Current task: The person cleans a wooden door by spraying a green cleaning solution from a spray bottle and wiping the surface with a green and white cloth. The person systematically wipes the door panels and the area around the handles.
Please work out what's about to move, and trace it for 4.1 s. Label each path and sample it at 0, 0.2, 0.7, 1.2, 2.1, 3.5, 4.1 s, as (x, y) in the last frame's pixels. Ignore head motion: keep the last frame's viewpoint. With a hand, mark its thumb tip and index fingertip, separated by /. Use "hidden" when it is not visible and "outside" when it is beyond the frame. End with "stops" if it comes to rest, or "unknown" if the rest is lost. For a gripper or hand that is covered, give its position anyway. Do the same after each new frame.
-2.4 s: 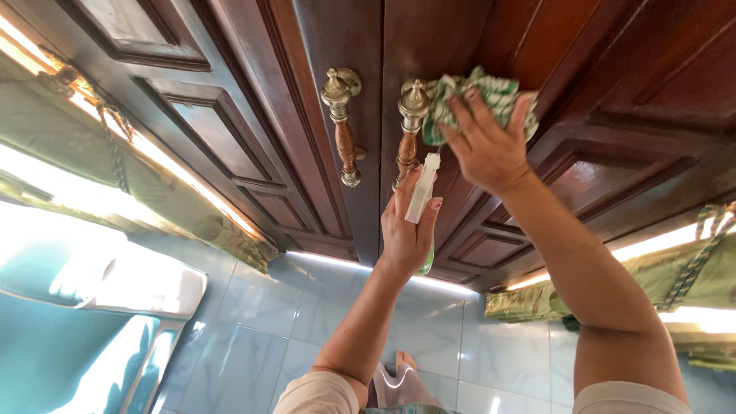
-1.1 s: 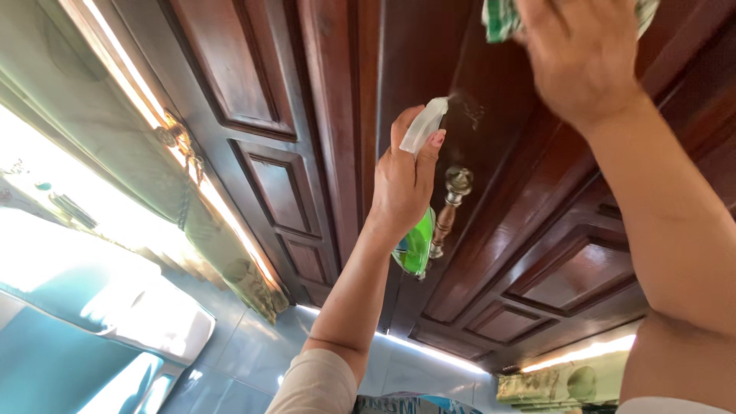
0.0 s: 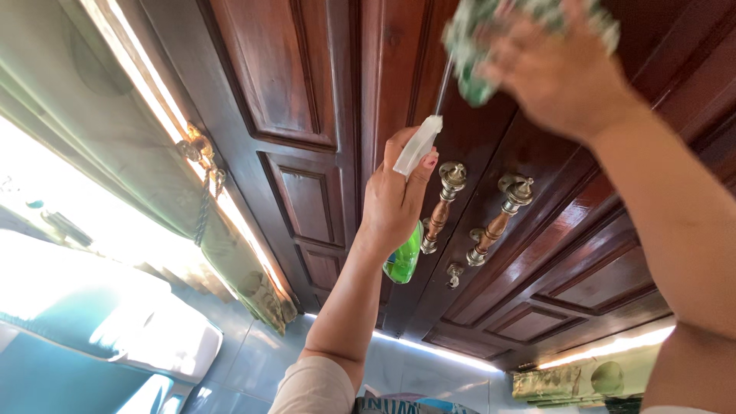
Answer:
green spray bottle with white nozzle: (409, 205) (413, 199) (408, 192) (375, 183) (311, 167) (261, 151) (197, 145)
green and white checked cloth: (523, 37) (522, 13) outside (412, 91) outside outside (266, 51)
left hand: (431, 156)/(425, 129) (435, 149)/(424, 123) (424, 139)/(414, 114) (391, 127)/(383, 103) (336, 127)/(321, 84) (266, 104)/(244, 61) (203, 101)/(185, 62)
right hand: (505, 72)/(477, 80) (488, 36)/(471, 27) (449, 20)/(433, 13) (401, 131)/(410, 134) (388, 36)/(372, 13) (280, 4)/outside (259, 98)/(266, 85)

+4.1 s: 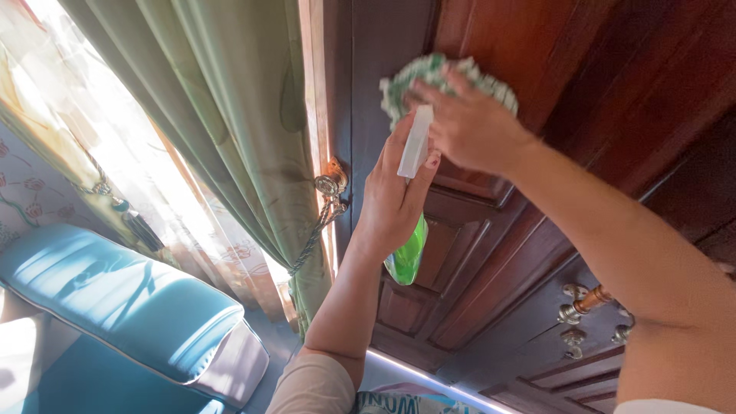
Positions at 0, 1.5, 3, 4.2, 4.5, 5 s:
green spray bottle with white nozzle: (409, 201) (331, 201) (373, 211) (370, 264) (382, 272) (389, 274)
green and white checked cloth: (449, 94) (406, 53) (530, 203) (447, 232) (521, 269) (496, 254)
left hand: (431, 157)/(412, 113) (342, 166)/(333, 128) (389, 184)/(385, 144) (379, 256)/(370, 220) (391, 266)/(382, 229) (397, 267)/(389, 232)
right hand: (432, 141)/(436, 128) (382, 84)/(374, 70) (501, 216)/(502, 210) (419, 243)/(426, 237) (490, 271)/(490, 261) (476, 259)/(474, 251)

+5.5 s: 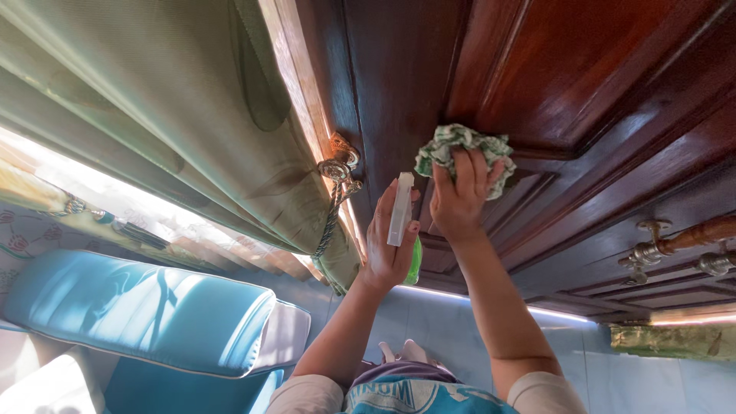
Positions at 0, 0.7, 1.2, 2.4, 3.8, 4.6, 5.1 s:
green spray bottle with white nozzle: (406, 230) (460, 235) (517, 239) (598, 209) (633, 133) (611, 180) (585, 206)
green and white checked cloth: (465, 159) (540, 213) (553, 175) (695, 69) (642, 106) (723, 124) (709, 139)
left hand: (411, 220)/(393, 181) (471, 229)/(458, 186) (531, 232)/(519, 186) (633, 186)/(620, 118) (698, 78)/outside (651, 153)/(644, 86) (615, 184)/(609, 130)
right hand: (439, 172)/(432, 162) (514, 224)/(524, 207) (511, 193)/(522, 174) (615, 99)/(627, 63) (572, 128)/(589, 107) (659, 141)/(729, 115) (666, 152)/(664, 136)

